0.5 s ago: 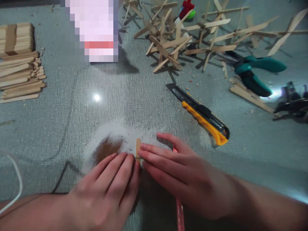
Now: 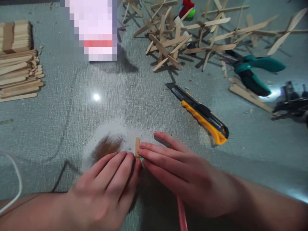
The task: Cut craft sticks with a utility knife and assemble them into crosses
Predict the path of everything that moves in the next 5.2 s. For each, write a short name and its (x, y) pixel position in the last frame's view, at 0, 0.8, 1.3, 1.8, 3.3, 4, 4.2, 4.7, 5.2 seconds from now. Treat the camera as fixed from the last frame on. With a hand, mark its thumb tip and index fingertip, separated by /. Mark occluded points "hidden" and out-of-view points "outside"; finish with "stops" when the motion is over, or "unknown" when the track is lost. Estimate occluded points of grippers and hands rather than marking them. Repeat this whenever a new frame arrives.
red pencil: (180, 200) (181, 199) (180, 199) (201, 180) (208, 175) stops
left hand: (127, 185)/(139, 165) (128, 185)/(140, 167) (128, 186)/(140, 168) (134, 181)/(141, 165) (134, 174)/(139, 163) (136, 171)/(139, 164) (136, 171)/(138, 165) (136, 173)/(139, 165) (135, 173)/(138, 165)
right hand: (161, 174)/(145, 169) (159, 173)/(147, 170) (159, 172)/(147, 169) (201, 179)/(170, 174) (157, 160)/(169, 171) (156, 160)/(171, 173) (156, 159)/(170, 172) (157, 156)/(172, 171) (155, 159)/(169, 171)

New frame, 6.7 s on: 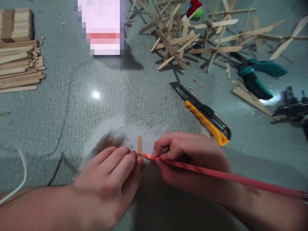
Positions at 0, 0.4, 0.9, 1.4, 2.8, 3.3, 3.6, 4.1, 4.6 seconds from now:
red pencil: (212, 173) (211, 172) (203, 184) (203, 184) (214, 185) (216, 186) (217, 187) (216, 185) (215, 185)
left hand: (137, 169)/(140, 163) (138, 168)/(141, 163) (134, 180)/(141, 169) (131, 183)/(142, 170) (135, 183)/(142, 167) (135, 182)/(142, 168) (136, 181)/(142, 169) stops
right hand: (158, 157)/(175, 170) (156, 157)/(164, 167) (151, 161)/(152, 164) (152, 161)/(152, 164) (160, 168)/(173, 178) (158, 168)/(170, 177) (159, 169)/(174, 180) (158, 167)/(171, 179) (158, 165)/(170, 178)

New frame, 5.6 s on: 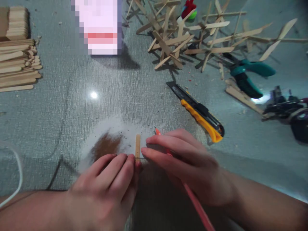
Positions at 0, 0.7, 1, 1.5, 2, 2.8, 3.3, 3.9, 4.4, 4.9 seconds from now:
red pencil: (182, 180) (174, 179) (176, 179) (176, 178) (176, 177) (210, 176) (211, 178) (212, 176) stops
clear triangular ruler: (131, 165) (131, 146) (129, 143) stops
left hand: (136, 181)/(140, 167) (130, 177)/(134, 166) (127, 173)/(136, 160) (130, 171)/(134, 163) (130, 172)/(133, 163) (130, 172)/(133, 161) (130, 170)/(133, 161) (127, 172)/(133, 161) stops
right hand: (160, 159)/(144, 155) (154, 152)/(138, 148) (156, 152)/(140, 148) (157, 153)/(140, 149) (156, 154)/(139, 149) (160, 158)/(172, 172) stops

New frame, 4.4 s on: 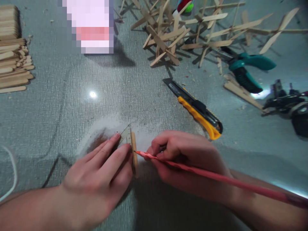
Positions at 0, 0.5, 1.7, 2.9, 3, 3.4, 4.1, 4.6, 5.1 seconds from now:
red pencil: (209, 175) (208, 175) (209, 174) (216, 194) (203, 191) (201, 90) (139, 123) (139, 127) (134, 115)
clear triangular ruler: (125, 142) (125, 142) (125, 142) (108, 138) (107, 136) stops
yellow and black utility knife: (195, 109) (195, 109) (195, 109) (195, 109) (195, 109) (195, 109) (195, 109) (185, 105) (173, 114)
left hand: (124, 171)/(130, 161) (122, 171)/(129, 161) (118, 172)/(131, 160) (133, 181)/(132, 157) (129, 178)/(137, 161) (131, 174)/(136, 160) (130, 175)/(138, 157) (131, 175)/(140, 154) (132, 177)/(135, 149)
right hand: (154, 156)/(169, 168) (154, 156)/(169, 170) (154, 157)/(173, 171) (161, 155)/(160, 167) (161, 152)/(156, 165) (168, 133)/(178, 115) (157, 131)/(154, 125) (181, 113)/(184, 112) (165, 129)/(174, 99)

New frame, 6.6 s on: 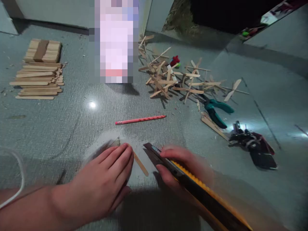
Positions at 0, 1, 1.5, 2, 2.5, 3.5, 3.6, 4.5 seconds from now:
yellow and black utility knife: (190, 183) (173, 181) (173, 181) (173, 181) (172, 181) (172, 191) (171, 191) hidden
left hand: (130, 182)/(134, 157) (125, 176)/(137, 155) (126, 175)/(137, 156) (124, 175)/(137, 156) (124, 175)/(137, 156) (125, 184)/(134, 161) stops
right hand: (160, 161)/(159, 156) (155, 169)/(145, 167) (153, 168)/(144, 166) (153, 169)/(143, 167) (153, 168)/(144, 168) (150, 174)/(141, 173) (151, 175)/(141, 173) unknown

